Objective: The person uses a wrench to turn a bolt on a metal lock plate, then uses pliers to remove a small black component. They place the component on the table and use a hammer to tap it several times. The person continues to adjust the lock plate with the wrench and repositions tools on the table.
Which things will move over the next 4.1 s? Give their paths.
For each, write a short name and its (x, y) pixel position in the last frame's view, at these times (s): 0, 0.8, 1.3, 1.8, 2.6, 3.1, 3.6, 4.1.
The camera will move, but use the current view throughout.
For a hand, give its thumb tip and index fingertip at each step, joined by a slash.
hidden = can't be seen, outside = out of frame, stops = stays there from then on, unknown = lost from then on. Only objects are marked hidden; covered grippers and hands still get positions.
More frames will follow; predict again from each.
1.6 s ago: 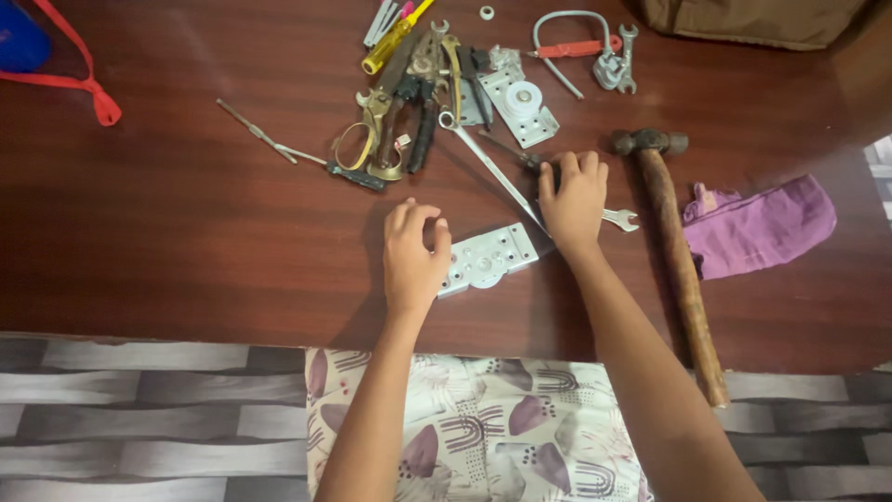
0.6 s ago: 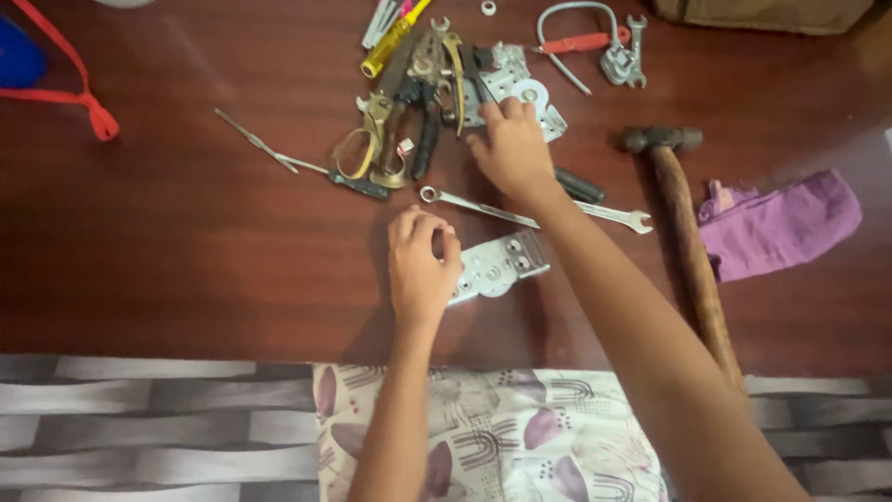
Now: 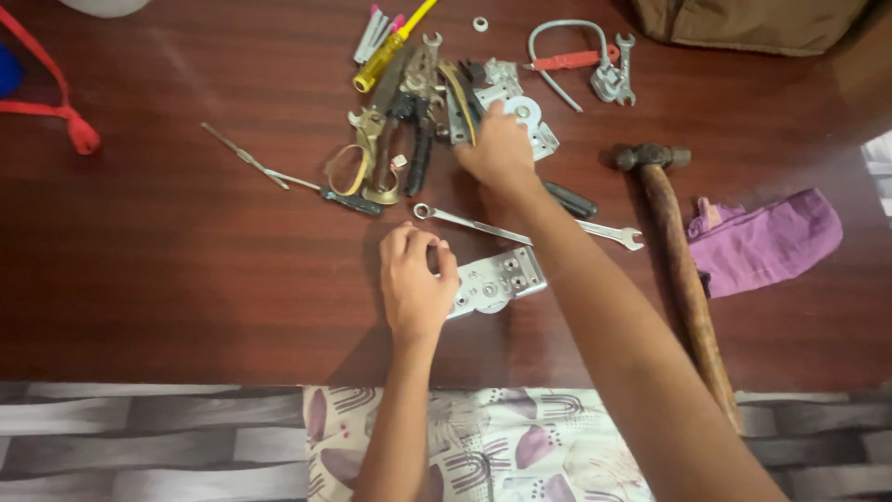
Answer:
gold and black pliers: (466, 100) (503, 91) (508, 99) (576, 71) (606, 53) (763, 173) (837, 301) (683, 319)
small black component: (474, 70) (474, 70) (474, 70) (474, 70) (535, 45) (657, 197) (777, 349) (665, 353)
left hand: (441, 245)/(435, 243) (439, 245)/(433, 242) (436, 250)/(430, 247) (432, 232)/(436, 225) (537, 54)/(525, 29) (659, 228)/(614, 176) (765, 365)/(734, 337) (659, 358)/(668, 333)
right hand: (463, 148)/(496, 118) (494, 142)/(503, 127) (516, 116)/(518, 135) (566, 151)/(555, 142) (603, 142)/(581, 165) (751, 337)/(669, 359) (717, 434)/(704, 345) (597, 374)/(587, 372)

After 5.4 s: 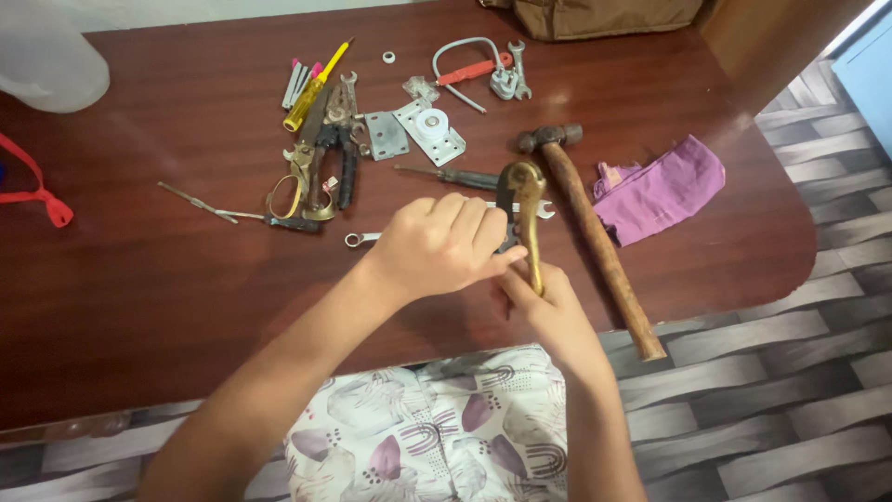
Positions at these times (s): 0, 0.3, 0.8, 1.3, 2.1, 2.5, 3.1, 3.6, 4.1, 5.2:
gold and black pliers: (521, 213) (565, 207) (560, 211) (569, 206) (663, 236) (534, 249) (512, 277) stops
small black component: (507, 234) (529, 219) (532, 226) (516, 231) (485, 241) (481, 295) (528, 326) (512, 334) (481, 295) (466, 298)
left hand: (516, 241)/(473, 234) (556, 216)/(519, 236) (556, 220)/(535, 241) (543, 208)/(539, 249) (453, 229)/(496, 276) (443, 271)/(509, 328) (470, 295)/(535, 382) (469, 301)/(527, 355) (480, 301)/(472, 266) (470, 297)/(469, 266)
right hand: (503, 271)/(501, 292) (523, 256)/(504, 260) (523, 256)/(528, 290) (535, 286)/(507, 252) (609, 227)/(592, 224) (540, 278)/(562, 266) (584, 279)/(568, 250) (559, 324)/(554, 316) (530, 306)/(534, 292) (492, 304)/(504, 295)

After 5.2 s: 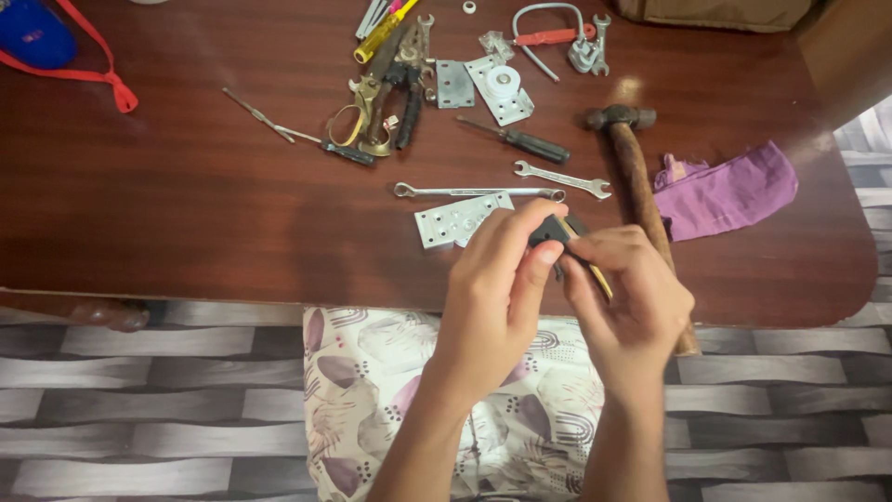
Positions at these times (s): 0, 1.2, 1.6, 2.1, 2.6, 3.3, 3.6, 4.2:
small black component: (551, 237) (512, 264) (557, 221) (500, 220) (338, 152) (312, 166) (314, 168) (302, 169)
left hand: (553, 239)/(557, 207) (453, 210)/(481, 200) (495, 223)/(496, 209) (502, 223)/(500, 209) (344, 157)/(328, 144) (318, 161)/(304, 157) (320, 164)/(305, 159) (306, 163)/(293, 162)
right hand: (561, 256)/(580, 247) (545, 259)/(536, 263) (566, 230)/(580, 232) (521, 240)/(517, 228) (524, 245)/(516, 235) (487, 235)/(484, 225) (497, 237)/(497, 226) (483, 234)/(480, 240)

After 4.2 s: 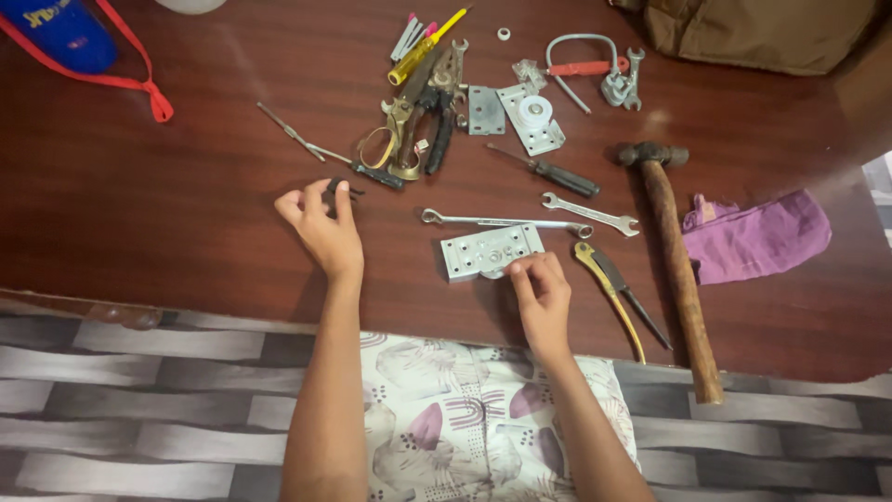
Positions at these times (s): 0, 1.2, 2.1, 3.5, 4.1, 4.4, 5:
small black component: (339, 191) (342, 185) (359, 187) stops
left hand: (343, 185)/(331, 183) (342, 191)/(331, 179) (344, 198)/(340, 181) (364, 193)/(355, 184) (356, 194)/(349, 186) (367, 199)/(353, 182) (356, 199)/(351, 189)
right hand: (514, 266)/(511, 272) (509, 265)/(509, 256) (509, 264)/(506, 261) (507, 262)/(503, 261) (506, 263)/(503, 261) (507, 263)/(502, 260) (541, 260)/(537, 257)

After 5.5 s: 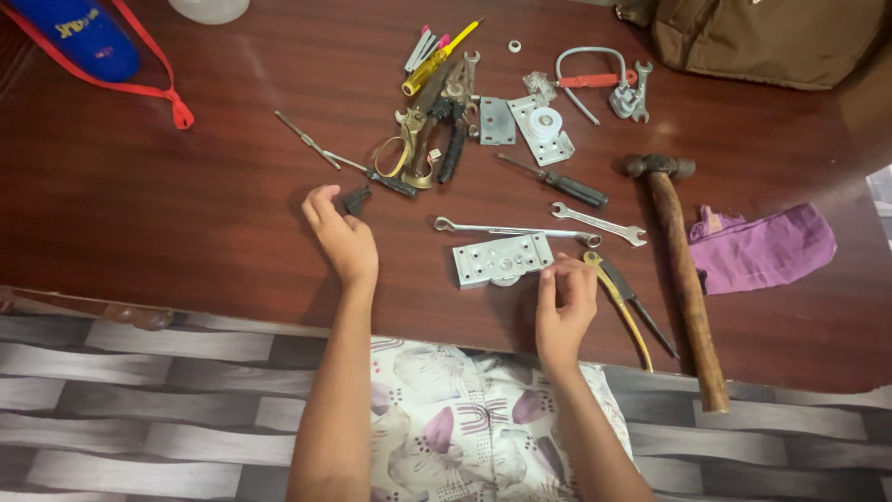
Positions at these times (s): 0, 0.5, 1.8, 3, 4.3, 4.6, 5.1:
black-handled screwdriver with silver shaft: (381, 180) (381, 180) (592, 214) (557, 231) (548, 225) stops
wooden-handled ball-peen hammer: (684, 273) (684, 273) (684, 273) (687, 270) (680, 315) (699, 310) (682, 339)
left hand: (347, 221)/(336, 190) (348, 208)/(335, 192) (502, 281)/(501, 238) (584, 231)/(567, 229) (562, 220)/(554, 233) stops
right hand: (547, 273)/(548, 272) (422, 214)/(431, 196) (635, 217)/(633, 209) (650, 254)/(692, 240) (644, 280)/(631, 273) (668, 285)/(648, 268) (650, 305)/(630, 288)

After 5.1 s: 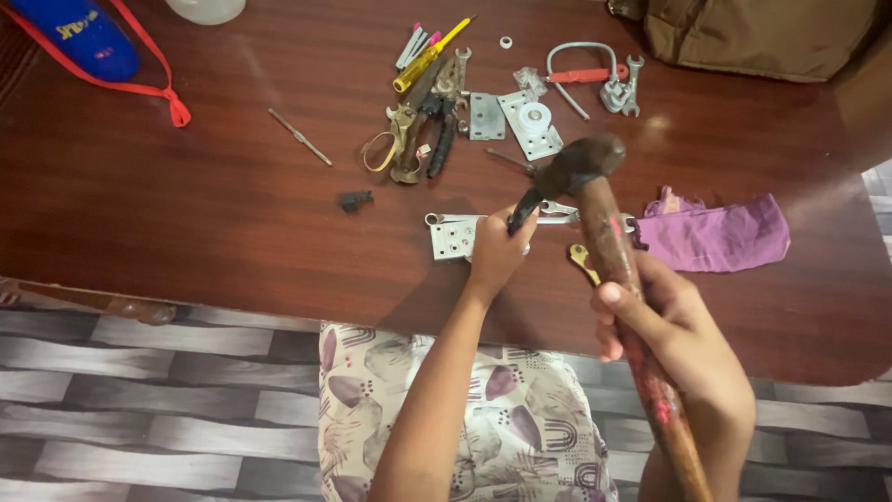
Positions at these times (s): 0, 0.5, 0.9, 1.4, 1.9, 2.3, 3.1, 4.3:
black-handled screwdriver with silver shaft: (520, 215) (519, 214) (519, 212) (516, 206) (468, 186) (424, 181) (438, 185) (469, 215)
wooden-handled ball-peen hammer: (633, 321) (633, 319) (647, 310) (678, 322) (661, 283) (659, 386) (623, 403) (545, 325)
left hand: (535, 210)/(534, 224) (535, 212)/(533, 228) (534, 210)/(524, 231) (525, 209)/(521, 220) (492, 194)/(484, 220) (433, 185)/(458, 223) (472, 170)/(460, 191) (498, 207)/(500, 229)
right hand: (607, 289)/(592, 273) (606, 287)/(592, 272) (628, 268)/(636, 258) (741, 309)/(679, 279) (678, 252)/(644, 173) (688, 276)/(636, 235) (616, 306)/(591, 269) (480, 191)/(486, 144)

